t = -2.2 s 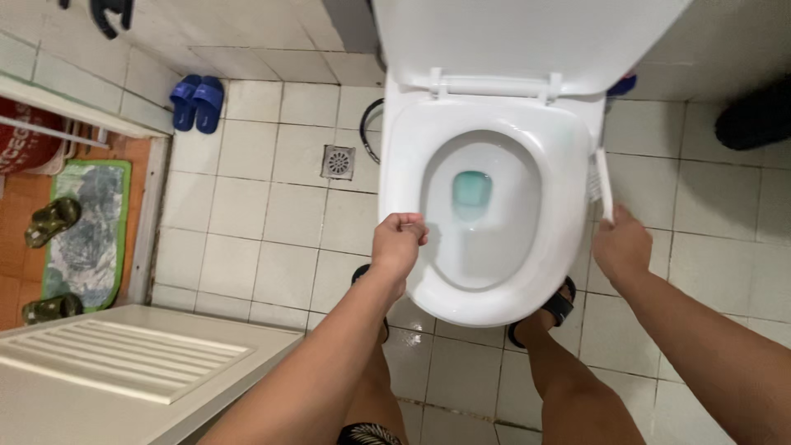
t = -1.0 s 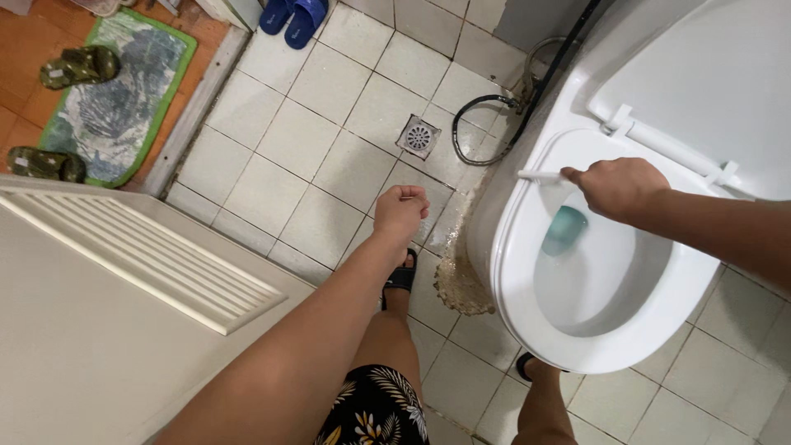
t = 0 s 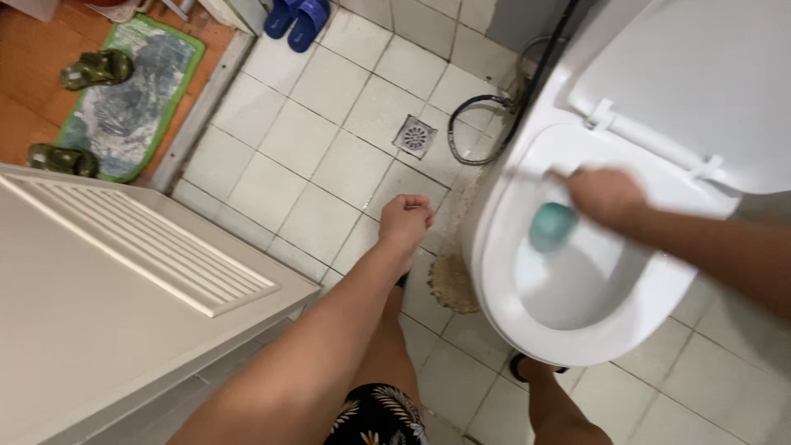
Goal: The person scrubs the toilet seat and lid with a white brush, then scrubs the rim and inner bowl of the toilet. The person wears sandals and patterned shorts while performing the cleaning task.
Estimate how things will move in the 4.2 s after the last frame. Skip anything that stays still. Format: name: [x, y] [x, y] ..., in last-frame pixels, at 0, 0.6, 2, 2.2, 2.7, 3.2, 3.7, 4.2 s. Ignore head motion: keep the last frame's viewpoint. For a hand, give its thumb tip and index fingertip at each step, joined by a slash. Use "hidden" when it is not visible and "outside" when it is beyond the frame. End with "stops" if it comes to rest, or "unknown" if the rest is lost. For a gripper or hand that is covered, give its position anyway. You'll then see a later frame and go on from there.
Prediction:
white scrub brush: [538, 176] [526, 200] [512, 242] [577, 161] [543, 163] [648, 192] [597, 179] [557, 205]
left hand: [427, 206]/[429, 204] [434, 230]/[432, 224] [495, 233]/[492, 224] [498, 229]/[496, 221] [491, 195]/[493, 189] [480, 177]/[481, 173] [467, 176]/[468, 171] [469, 201]/[468, 194]
right hand: [575, 196]/[554, 171] [565, 215]/[547, 192] [557, 255]/[540, 244] [596, 201]/[593, 171] [563, 206]/[563, 183] [620, 211]/[635, 203] [604, 215]/[611, 197] [595, 234]/[586, 227]

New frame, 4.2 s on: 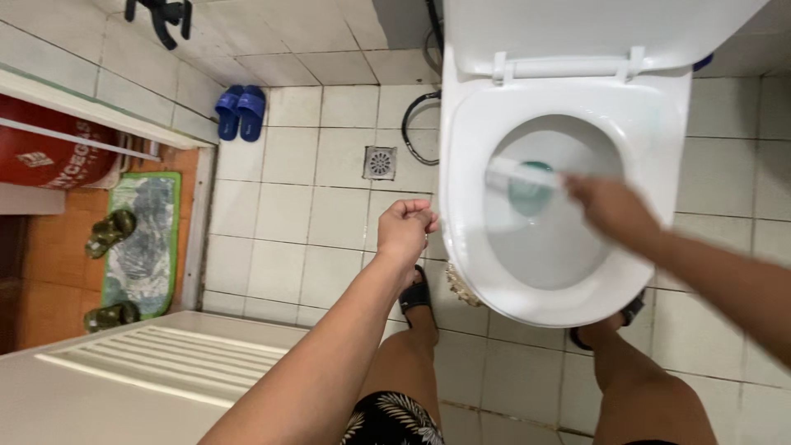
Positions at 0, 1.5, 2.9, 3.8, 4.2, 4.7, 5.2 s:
white scrub brush: [531, 177] [692, 108] [689, 161] [705, 117] [713, 243] [697, 364] [623, 331]
left hand: [430, 210]/[428, 204] [516, 228]/[512, 221] [571, 231]/[565, 224] [524, 225]/[523, 217] [459, 205]/[462, 199] [466, 179]/[475, 173] [495, 194]/[500, 188]
right hand: [578, 192]/[570, 188] [732, 160]/[724, 131] [748, 188]/[733, 172] [746, 154]/[742, 145] [722, 286]/[733, 275] [681, 393]/[687, 380] [607, 344]/[612, 333]

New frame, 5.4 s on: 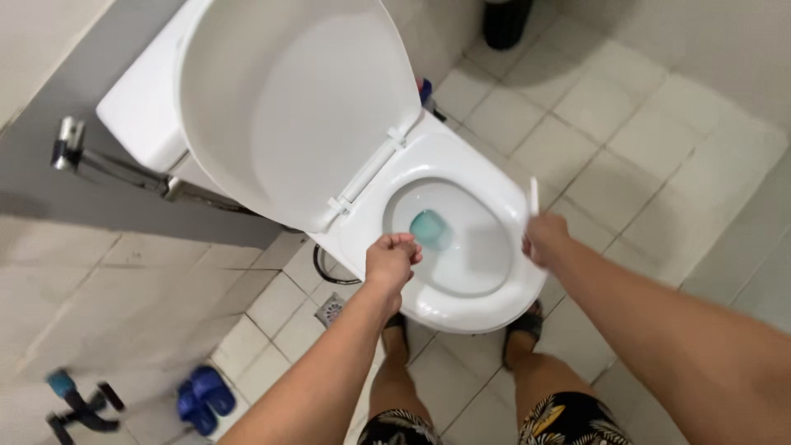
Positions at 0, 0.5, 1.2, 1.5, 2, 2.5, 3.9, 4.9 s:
white scrub brush: [534, 205] [503, 198] [532, 224] [542, 258] [581, 231] [553, 198] [430, 92] [457, 193]
left hand: [414, 249]/[414, 240] [342, 228]/[346, 223] [363, 230]/[367, 226] [386, 230]/[390, 225] [425, 220]/[423, 213] [418, 278]/[409, 273] [483, 233]/[473, 239] [517, 222]/[508, 227]
right hand: [533, 221]/[526, 222] [504, 216]/[491, 216] [530, 241]/[521, 240] [535, 275]/[532, 270] [591, 241]/[582, 244] [586, 205]/[579, 209] [444, 69]/[460, 57] [475, 178]/[480, 173]

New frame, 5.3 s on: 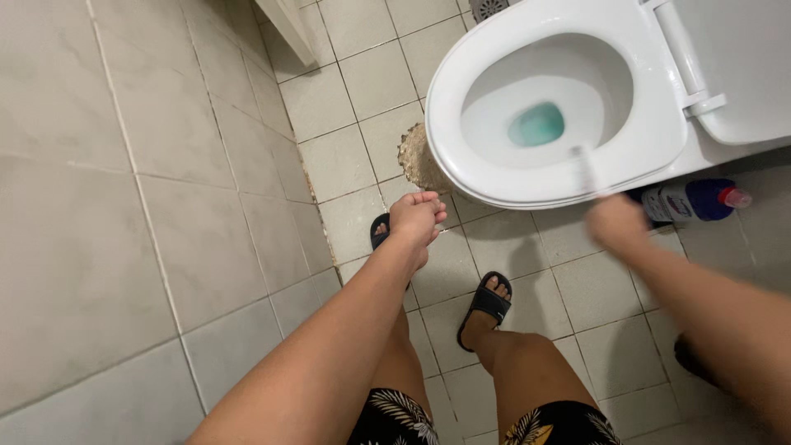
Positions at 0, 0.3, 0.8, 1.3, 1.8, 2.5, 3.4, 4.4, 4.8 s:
white scrub brush: [586, 176] [578, 177] [514, 152] [532, 179] [523, 152] [550, 32] [541, 52] [663, 28] [596, 51]
left hand: [436, 205]/[437, 198] [444, 184]/[442, 177] [454, 174]/[452, 168] [451, 169]/[446, 165] [450, 168]/[443, 163] [455, 165]/[453, 162] stops
right hand: [586, 210]/[595, 219] [606, 201]/[610, 197] [563, 126]/[537, 129] [574, 155]/[551, 158] [555, 139]/[548, 137] [579, 35]/[580, 41] [578, 56]/[566, 51] [667, 51]/[659, 62] [625, 88]/[624, 65]

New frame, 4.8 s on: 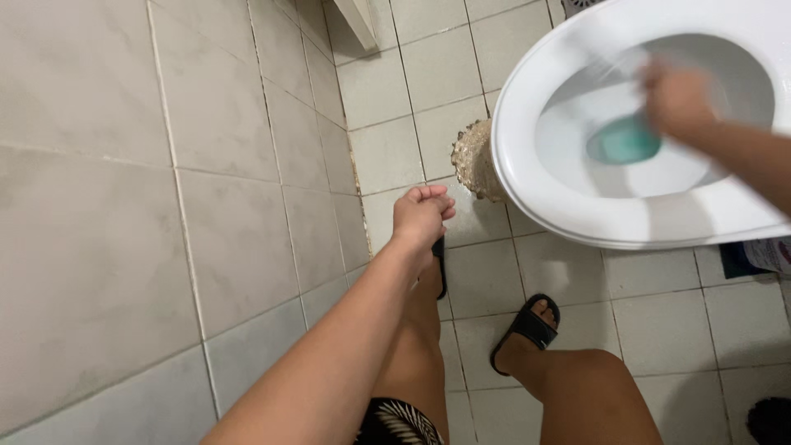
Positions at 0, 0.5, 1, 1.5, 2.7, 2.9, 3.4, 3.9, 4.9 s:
white scrub brush: [614, 59] [573, 113] [595, 198] [502, 208] [570, 259] [541, 261] [471, 218] [391, 151] [411, 85]
left hand: [446, 198]/[444, 192] [447, 190]/[446, 185] [424, 161]/[425, 156] [356, 139]/[358, 129] [498, 27]/[505, 12] [499, 10]/outside [432, 3]/outside [387, 4]/[393, 6] outside
right hand: [646, 102]/[646, 76] [621, 139]/[615, 132] [622, 228]/[629, 229] [516, 263]/[520, 257] [560, 296]/[559, 292] [533, 290]/[540, 288] [460, 242]/[477, 238] [366, 176]/[392, 171] [387, 84]/[399, 94]

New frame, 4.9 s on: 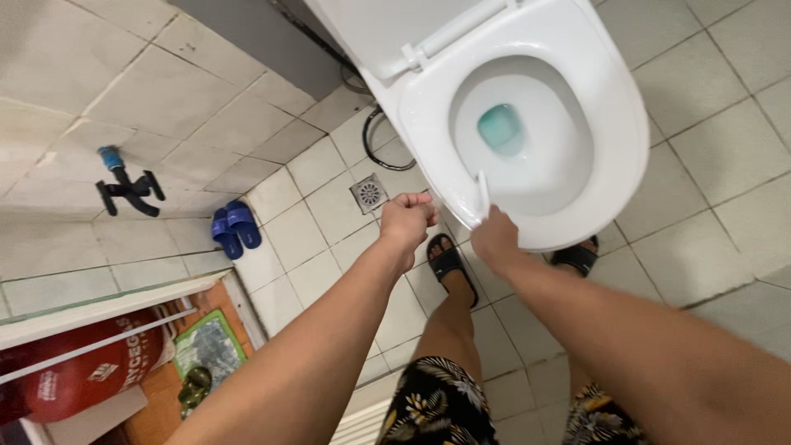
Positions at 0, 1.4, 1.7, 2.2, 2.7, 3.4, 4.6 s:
white scrub brush: [483, 198] [650, 161] [608, 218] [633, 239] [632, 253] [623, 258] [648, 252]
left hand: [433, 208]/[431, 202] [434, 223]/[434, 218] [443, 219]/[442, 214] [443, 224]/[443, 220] [443, 229]/[442, 223] [457, 227]/[457, 222] [430, 221]/[429, 214]
right hand: [487, 223]/[490, 210] [681, 191]/[681, 167] [635, 246]/[634, 219] [650, 274]/[637, 276] [660, 273]/[647, 281] [654, 283]/[643, 294] [652, 248]/[631, 264]

